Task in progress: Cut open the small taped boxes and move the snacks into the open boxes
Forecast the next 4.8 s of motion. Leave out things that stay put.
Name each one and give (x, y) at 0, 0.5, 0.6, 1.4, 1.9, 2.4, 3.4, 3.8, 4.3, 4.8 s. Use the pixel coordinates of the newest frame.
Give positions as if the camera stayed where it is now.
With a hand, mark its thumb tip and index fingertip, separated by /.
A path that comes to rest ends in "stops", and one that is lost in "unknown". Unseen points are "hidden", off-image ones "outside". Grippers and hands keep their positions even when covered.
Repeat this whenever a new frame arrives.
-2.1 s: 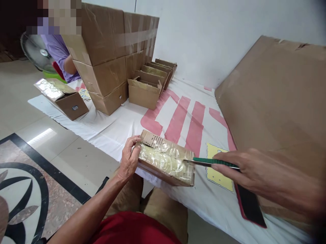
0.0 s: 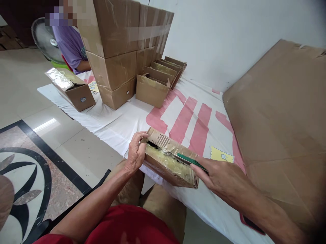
green utility knife: (190, 161) (194, 163) (211, 172) (207, 201) stops
small taped cardboard box with print: (168, 160) (169, 158) (169, 159) (171, 157) (172, 155) (170, 151) (165, 152) (170, 158) (167, 161) (169, 161)
red snack packet: hidden hidden hidden hidden (178, 165) (178, 165) (178, 165) (178, 165) (178, 165) (163, 157)
left hand: (144, 144)/(148, 137) (143, 145)/(147, 136) (143, 143)/(147, 136) (153, 153)/(153, 152) (154, 154)/(165, 149) (153, 157)/(157, 158) (157, 156)/(161, 161) (159, 160)/(159, 166) (143, 183)/(154, 181) (144, 180)/(154, 178)
right hand: (192, 162)/(194, 166) (197, 165)/(202, 171) (213, 172)/(218, 179) (203, 171)/(198, 161) (198, 145)/(189, 146) (164, 164)/(160, 161) (173, 161)/(168, 163) (180, 160)/(174, 149) (188, 137)/(186, 134) (171, 160)/(170, 165)

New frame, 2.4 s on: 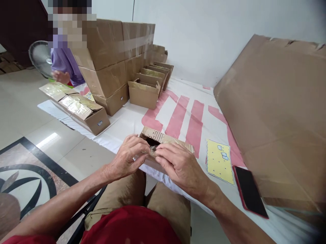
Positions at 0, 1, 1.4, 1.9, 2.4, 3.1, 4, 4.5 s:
small taped cardboard box with print: (163, 146) (160, 149) (165, 153) (163, 158) (164, 157) stops
red snack packet: (167, 155) (167, 155) (167, 155) (167, 155) (155, 152) hidden (172, 49) (142, 101)
left hand: (147, 153)/(150, 153) (150, 151)/(154, 156) (151, 154)/(153, 160) (140, 178)/(150, 175) (141, 175)/(150, 173) (152, 128)/(154, 113) (139, 67)/(135, 62) (128, 104)/(129, 103)
right hand: (157, 157)/(153, 156) (165, 154)/(161, 157) (172, 153)/(166, 144) (179, 133)/(178, 130) (167, 156)/(167, 161) (224, 107)/(201, 122) (191, 76)/(207, 97) (151, 109)/(152, 110)

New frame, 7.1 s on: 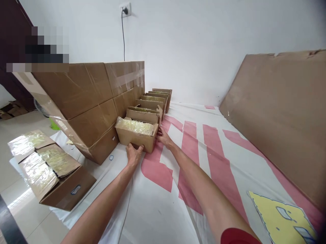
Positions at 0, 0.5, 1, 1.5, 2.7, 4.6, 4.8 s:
small taped cardboard box with print: (137, 134) (141, 127) (139, 128) stops
small taped cardboard box: (57, 175) (57, 175) (55, 169) (92, 201) outside outside outside
right hand: (155, 138)/(155, 125) (163, 143)/(161, 137) (55, 209)/(70, 160) (113, 237)/(109, 180) outside outside outside

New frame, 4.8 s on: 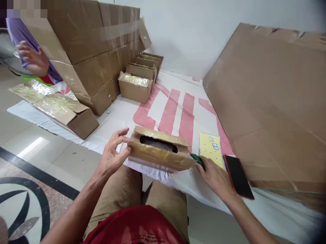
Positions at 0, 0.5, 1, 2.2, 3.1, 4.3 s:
green utility knife: (197, 160) hidden hidden (202, 169) stops
small taped cardboard box: (159, 149) (161, 154) (164, 159) (163, 149) stops
pink and white wipes pack: hidden (153, 149) (150, 149) (178, 119) (133, 83) (129, 99)
left hand: (129, 148)/(132, 146) (145, 162)/(141, 166) (138, 167)/(145, 166) (141, 107)/(140, 93) (123, 87)/(115, 83) (127, 114)/(127, 108)
right hand: (197, 162)/(197, 158) (166, 155)/(161, 157) (154, 158)/(149, 142) (201, 152)/(227, 88) (146, 94)/(148, 77) (162, 104)/(159, 102)

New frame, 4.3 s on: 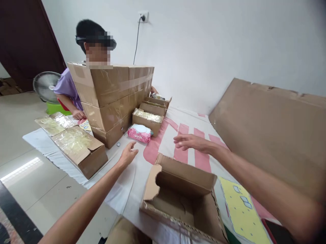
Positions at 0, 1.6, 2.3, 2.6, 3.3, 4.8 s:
small taped cardboard box: (182, 200) (134, 137) (138, 131) (140, 130) (143, 125) (148, 119)
left hand: (136, 149)/(136, 142) (140, 151)/(133, 143) (143, 144)/(135, 139) unknown
right hand: (176, 145)/(171, 141) (144, 147)/(154, 127) (146, 140)/(157, 123) (146, 137)/(157, 122) (150, 130)/(160, 117) (155, 133)/(161, 121)

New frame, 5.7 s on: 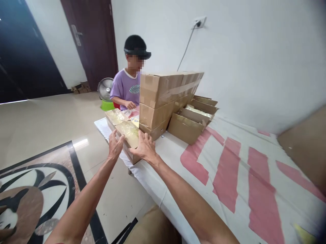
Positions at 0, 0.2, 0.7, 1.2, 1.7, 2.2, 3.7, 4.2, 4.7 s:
small taped cardboard box: (130, 140) (132, 145) (222, 229) (229, 243) stops
small blue and white sticker: hidden hidden hidden (162, 137) (162, 137) (162, 137) (162, 137) (163, 135) (193, 151)
left hand: (121, 135)/(117, 129) (124, 137)/(118, 132) (199, 218)/(198, 202) (158, 155)/(161, 154) (158, 153)/(161, 152) (157, 152)/(160, 149) (160, 149)/(162, 148) (168, 140)/(164, 136) (196, 149)/(190, 151)
right hand: (128, 151)/(138, 131) (138, 158)/(144, 136) outside/(258, 230) (210, 158)/(207, 160) (159, 130)/(161, 131) (160, 129)/(161, 131) unknown

